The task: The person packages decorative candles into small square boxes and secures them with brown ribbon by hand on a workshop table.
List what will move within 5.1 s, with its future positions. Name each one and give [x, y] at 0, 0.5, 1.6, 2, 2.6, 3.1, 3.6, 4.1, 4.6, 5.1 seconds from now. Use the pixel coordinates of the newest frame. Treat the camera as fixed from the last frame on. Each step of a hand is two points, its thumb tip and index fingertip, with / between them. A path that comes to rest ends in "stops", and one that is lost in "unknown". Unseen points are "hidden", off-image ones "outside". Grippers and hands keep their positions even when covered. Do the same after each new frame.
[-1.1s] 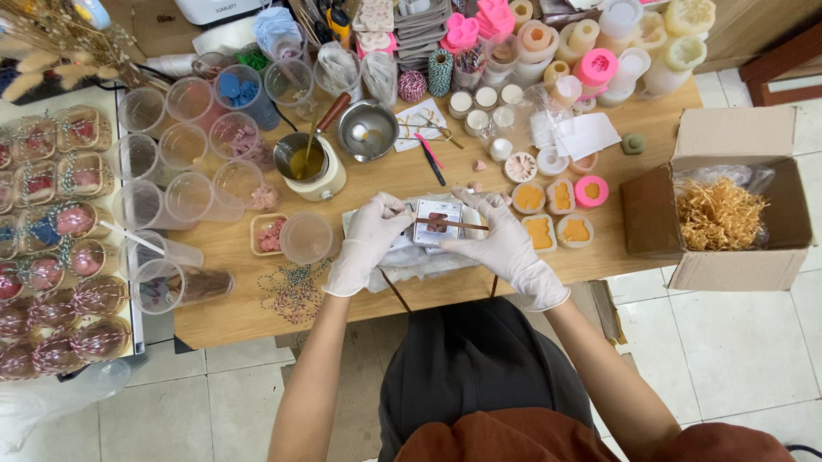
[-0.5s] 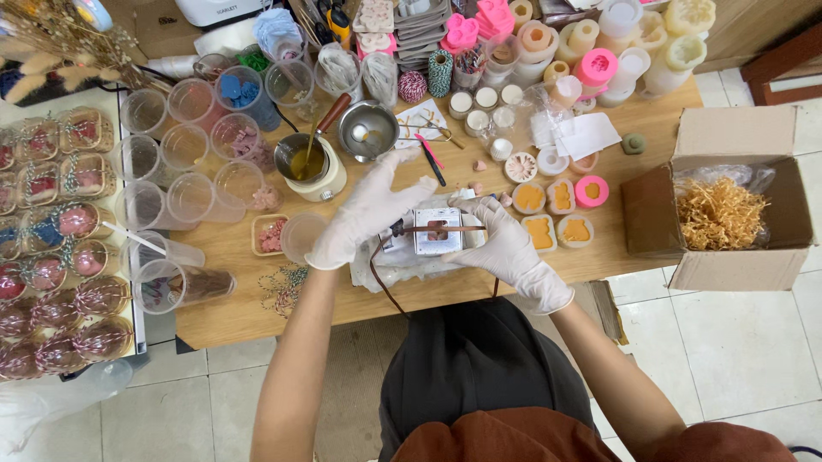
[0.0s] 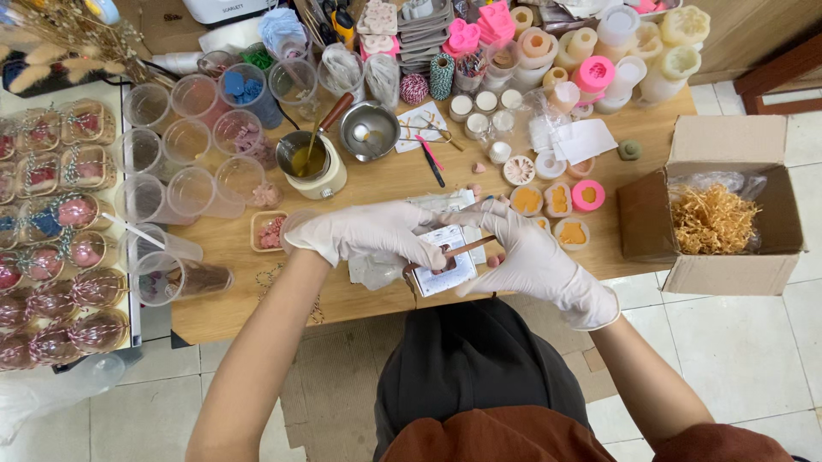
small square white candle box: [443, 259] [428, 282] [356, 231] [353, 226] [358, 230] [369, 245] [385, 266] [394, 265] [410, 267] [429, 217]
brown ribbon: [462, 249] [438, 262] [361, 252] [363, 253] [364, 254] [370, 265] [385, 275] [392, 267] [409, 268] [429, 221]
left hand: [441, 263]/[464, 236] [425, 290]/[433, 265] [354, 228]/[355, 223] [351, 227]/[353, 217] [351, 228]/[359, 223] [362, 244]/[369, 236] [382, 266]/[382, 259] [387, 270]/[396, 266] [393, 267]/[388, 250] [402, 216]/[402, 199]
right hand: [465, 288]/[454, 227] [463, 246]/[456, 233] [394, 279]/[397, 280] [398, 310]/[395, 301] [423, 251]/[420, 240] [398, 270]/[381, 264] [415, 234]/[398, 257] [404, 262]/[410, 256] [415, 267]/[415, 258] [439, 218]/[447, 214]

